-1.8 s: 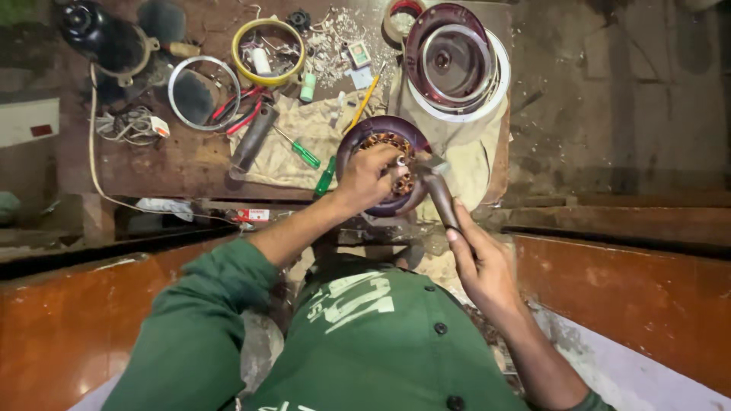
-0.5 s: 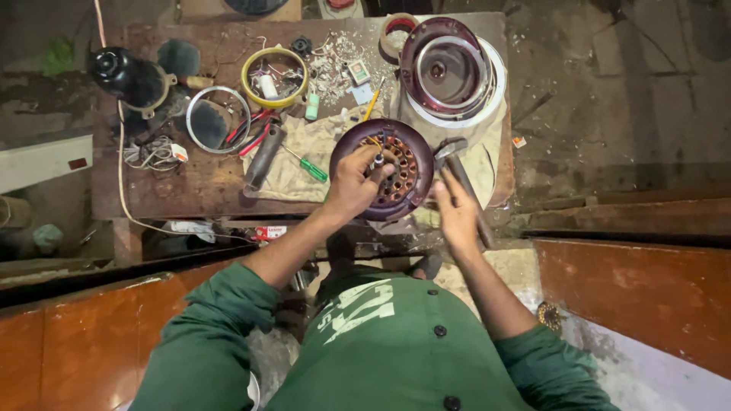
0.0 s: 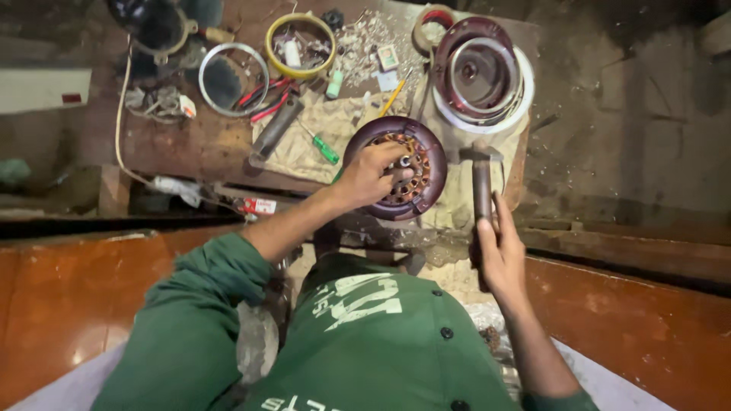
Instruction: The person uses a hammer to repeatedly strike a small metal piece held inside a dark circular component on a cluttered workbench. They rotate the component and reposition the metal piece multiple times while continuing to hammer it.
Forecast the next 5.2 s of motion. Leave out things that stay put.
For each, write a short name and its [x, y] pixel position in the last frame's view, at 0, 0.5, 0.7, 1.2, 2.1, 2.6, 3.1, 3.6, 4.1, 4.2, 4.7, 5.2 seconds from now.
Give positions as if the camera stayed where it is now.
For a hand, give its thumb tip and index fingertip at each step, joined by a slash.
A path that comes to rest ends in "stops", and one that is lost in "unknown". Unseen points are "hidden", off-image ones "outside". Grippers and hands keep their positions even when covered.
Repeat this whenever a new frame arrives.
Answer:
hammer with wooden handle: [482, 194] [457, 220] [549, 260] [461, 219] [481, 190] [473, 184] [473, 184] [473, 184] [473, 184] [472, 182] [501, 226] [483, 222]
maroon fan motor housing with copper stator: [394, 168] [401, 174] [405, 173] [400, 174] [405, 172] [372, 144] [394, 149] [411, 169] [399, 162] [394, 163] [385, 171] [392, 177]
left hand: [410, 173]/[409, 160] [417, 186]/[415, 170] [421, 186]/[416, 170] [418, 188]/[415, 174] [405, 166]/[404, 160] [344, 123]/[358, 120] [380, 121]/[410, 100] [404, 161]/[409, 153] [405, 158]/[407, 152] [405, 161]/[405, 152] [402, 169]/[398, 156] [407, 179]/[405, 168]
right hand: [482, 225]/[491, 201] [472, 266]/[481, 236] [517, 293]/[537, 256] [478, 272]/[490, 238] [480, 220]/[494, 196] [445, 147]/[436, 128] [478, 151]/[461, 126] [442, 187]/[471, 161] [464, 197]/[499, 176] [470, 200]/[493, 183] [483, 260]/[514, 229] [479, 259]/[502, 234]

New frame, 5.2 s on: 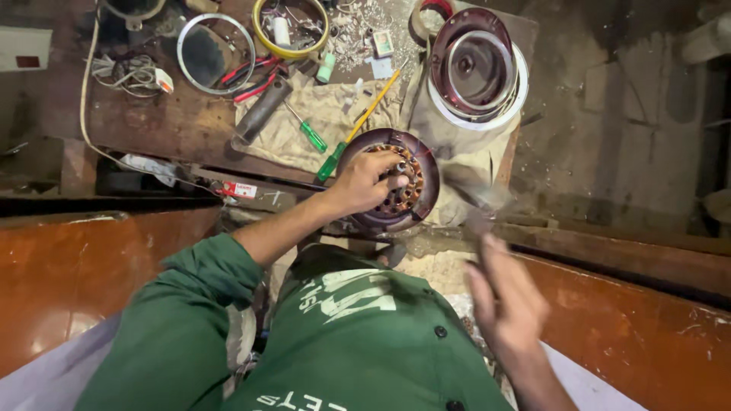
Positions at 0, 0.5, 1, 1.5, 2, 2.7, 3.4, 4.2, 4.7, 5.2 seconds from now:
hammer with wooden handle: [481, 232] [479, 224] [460, 220] [475, 231] [446, 222] [565, 221] [565, 221] [565, 221] [565, 221] [470, 175]
maroon fan motor housing with copper stator: [388, 180] [391, 181] [393, 175] [393, 182] [382, 180] [390, 147] [400, 164] [414, 163] [392, 153] [395, 157]
left hand: [403, 183]/[402, 172] [405, 180]/[398, 168] [410, 181]/[403, 167] [411, 183]/[406, 167] [406, 186]/[400, 171] [364, 128]/[383, 122] [406, 150]/[424, 119] [406, 160]/[450, 121] [392, 152]/[415, 118] [406, 171]/[406, 154]
right hand: [476, 269]/[500, 245] [472, 267]/[490, 235] [470, 264]/[486, 235] [473, 275]/[492, 244] [453, 265]/[470, 228] [452, 164]/[447, 141] [490, 197]/[517, 135] [374, 213]/[536, 135] [505, 87]/[564, 74] [453, 192]/[475, 183]

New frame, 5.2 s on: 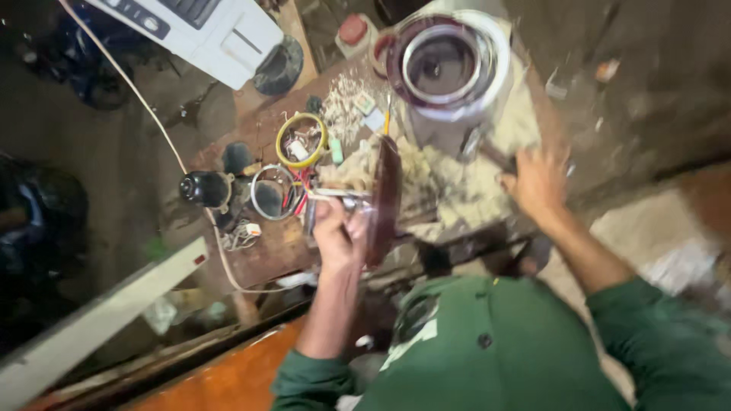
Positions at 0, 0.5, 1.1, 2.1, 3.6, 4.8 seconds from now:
hammer with wooden handle: [503, 161] [502, 213] [486, 227] [479, 236] [523, 183] [451, 227]
maroon fan motor housing with copper stator: [378, 203] [409, 206] [416, 218] [418, 219] [412, 199] [405, 210]
left hand: [391, 209]/[388, 195] [408, 207]/[404, 200] [421, 219]/[414, 206] [421, 221]/[414, 211] [410, 196]/[408, 190] [413, 213]/[406, 202]
right hand: [503, 183]/[523, 162] [513, 238]/[513, 195] [506, 263]/[499, 223] [480, 259]/[473, 219] [486, 189]/[496, 160] [483, 260]/[474, 227]

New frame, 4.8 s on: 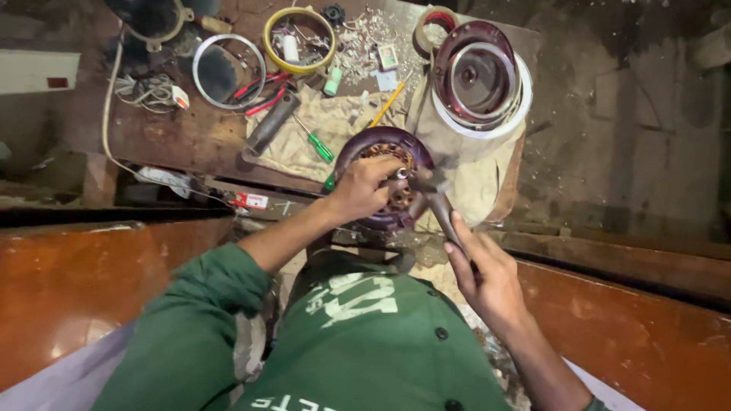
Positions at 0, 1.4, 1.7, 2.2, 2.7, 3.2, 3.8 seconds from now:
hammer with wooden handle: [444, 217] [469, 186] [475, 204] stops
maroon fan motor housing with copper stator: [384, 178] [381, 163] [359, 155] [372, 174] [384, 186] [383, 175] [395, 174]
thin metal punch: hidden hidden hidden hidden hidden [435, 166] [424, 204]
left hand: [403, 186]/[400, 172] [359, 145]/[367, 152] [370, 144]/[380, 142] [372, 158]/[389, 152] [402, 185]/[401, 175] [395, 179]/[390, 162] [337, 219]/[335, 199]
right hand: [454, 258]/[462, 227] [469, 211]/[479, 188] [468, 194]/[481, 173] [483, 188]/[487, 173] [420, 189]/[421, 170] [449, 175]/[454, 166] [440, 218]/[446, 212]

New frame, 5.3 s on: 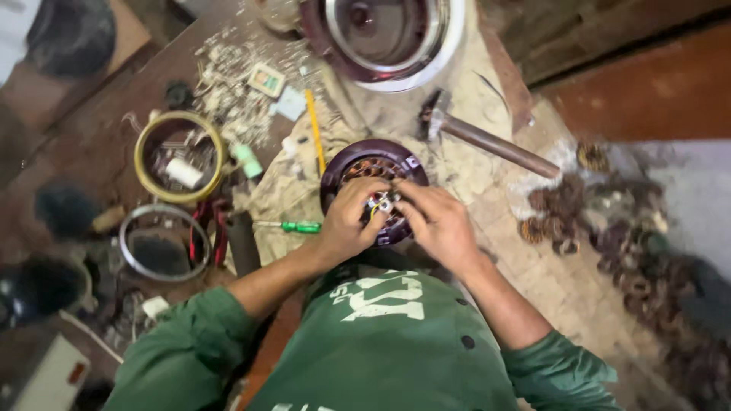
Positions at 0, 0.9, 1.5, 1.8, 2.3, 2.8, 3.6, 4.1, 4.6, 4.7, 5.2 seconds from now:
hammer with wooden handle: [489, 142] [494, 164] [608, 329] [524, 279] [548, 296] [467, 254] [488, 196] stops
maroon fan motor housing with copper stator: [375, 192] [390, 204] [394, 205] [394, 209] [394, 207] [389, 204] [378, 195] [372, 202] [382, 220] [390, 229] [396, 251]
thin metal punch: [394, 196] [423, 241] hidden hidden hidden hidden [428, 220] [454, 162] [441, 189] stops
left hand: [386, 213]/[387, 191] [405, 221]/[407, 216] [407, 227]/[413, 224] [408, 230]/[417, 224] [406, 226]/[414, 223] [409, 219]/[416, 212] [407, 204]/[401, 186] [401, 217]/[379, 197] [371, 193]/[374, 203] [375, 196]/[382, 208] [392, 213]/[394, 232]
right hand: [402, 210]/[399, 189] [495, 179]/[498, 160] [550, 338]/[556, 299] [517, 318]/[526, 281] [515, 310]/[527, 292] [475, 277]/[489, 237] [422, 204]/[423, 183] [462, 130]/[456, 114] [454, 235]/[455, 197] [468, 269]/[450, 212] [450, 291]/[435, 226]

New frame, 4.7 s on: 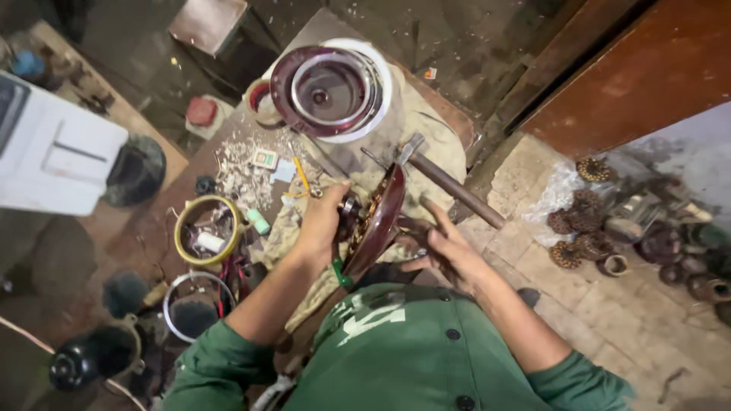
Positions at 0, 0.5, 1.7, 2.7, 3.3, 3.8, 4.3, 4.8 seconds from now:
maroon fan motor housing with copper stator: [372, 224] [369, 231] [228, 213] [392, 224] [399, 231] [381, 206] [375, 202] [360, 203]
left hand: [342, 185]/[352, 196] [346, 185]/[353, 203] [260, 173]/[279, 196] [396, 192]/[379, 210] [402, 195]/[388, 212] [390, 178]/[376, 197] [377, 204]/[350, 183] [352, 297]/[351, 293]
right hand: [430, 233]/[421, 201] [402, 238]/[391, 198] [453, 239]/[448, 235] [490, 188]/[444, 192] [495, 158]/[469, 138] [483, 163]/[475, 151] [398, 206]/[394, 181] [450, 233]/[449, 221]

